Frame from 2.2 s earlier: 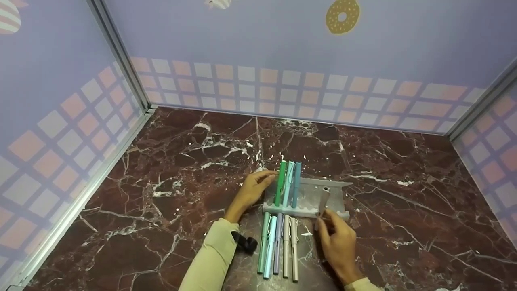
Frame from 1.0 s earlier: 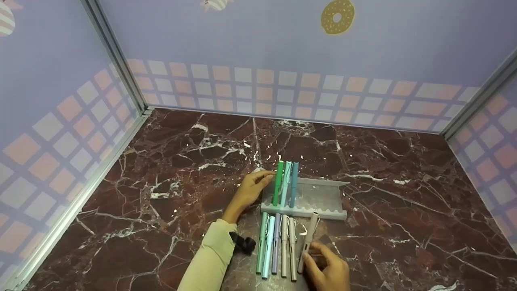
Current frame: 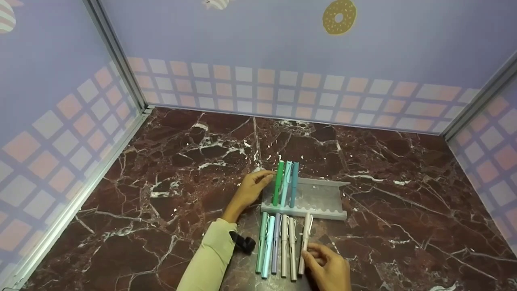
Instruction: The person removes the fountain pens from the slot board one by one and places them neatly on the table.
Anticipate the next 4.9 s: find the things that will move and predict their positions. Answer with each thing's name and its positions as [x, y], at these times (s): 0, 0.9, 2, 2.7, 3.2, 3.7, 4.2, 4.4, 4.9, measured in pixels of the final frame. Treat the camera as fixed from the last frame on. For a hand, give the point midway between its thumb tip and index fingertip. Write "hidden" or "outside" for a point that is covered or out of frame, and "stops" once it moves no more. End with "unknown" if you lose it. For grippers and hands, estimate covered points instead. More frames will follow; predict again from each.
steel blue fountain pen: [293, 184] [293, 184] [299, 186] [330, 188] [361, 192] [362, 197] [359, 215] [358, 216] [344, 212]
right hand: [301, 245] [304, 208] [291, 196] [323, 197] [352, 201] [352, 209] [350, 227] [348, 228] [334, 225]

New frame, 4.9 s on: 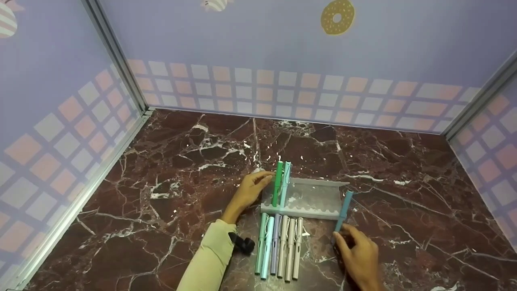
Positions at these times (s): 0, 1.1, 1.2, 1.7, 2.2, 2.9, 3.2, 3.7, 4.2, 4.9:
steel blue fountain pen: [343, 213] [314, 226] [312, 234] [309, 245] [304, 249] stops
light blue fountain pen: [285, 184] [285, 184] [285, 184] [285, 184] [285, 184] [285, 184] [285, 182] [285, 183] [306, 184] [361, 194]
right hand: [333, 226] [306, 237] [305, 245] [301, 257] [306, 246] [291, 197] [280, 191] [278, 193] [297, 191] [351, 199]

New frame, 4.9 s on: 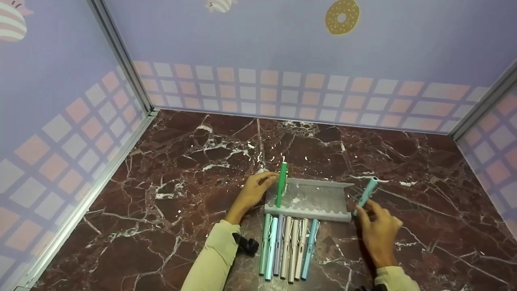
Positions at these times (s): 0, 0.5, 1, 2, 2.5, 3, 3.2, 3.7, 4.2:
light blue fountain pen: [366, 196] [374, 201] [370, 230] [331, 219] [327, 240] [326, 255] [321, 252] [315, 252] [315, 252]
right hand: [355, 201] [363, 207] [360, 235] [322, 224] [318, 248] [318, 260] [319, 257] [318, 240] [278, 193]

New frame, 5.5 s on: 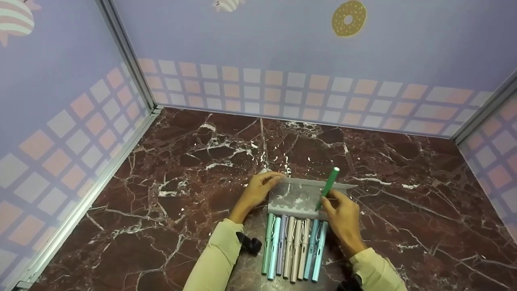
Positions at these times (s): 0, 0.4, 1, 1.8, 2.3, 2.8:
bright green fountain pen: [327, 188] [348, 190] [369, 195] [380, 224] [350, 219] [344, 234]
right hand: [318, 192] [339, 193] [360, 199] [366, 229] [340, 224] [335, 239]

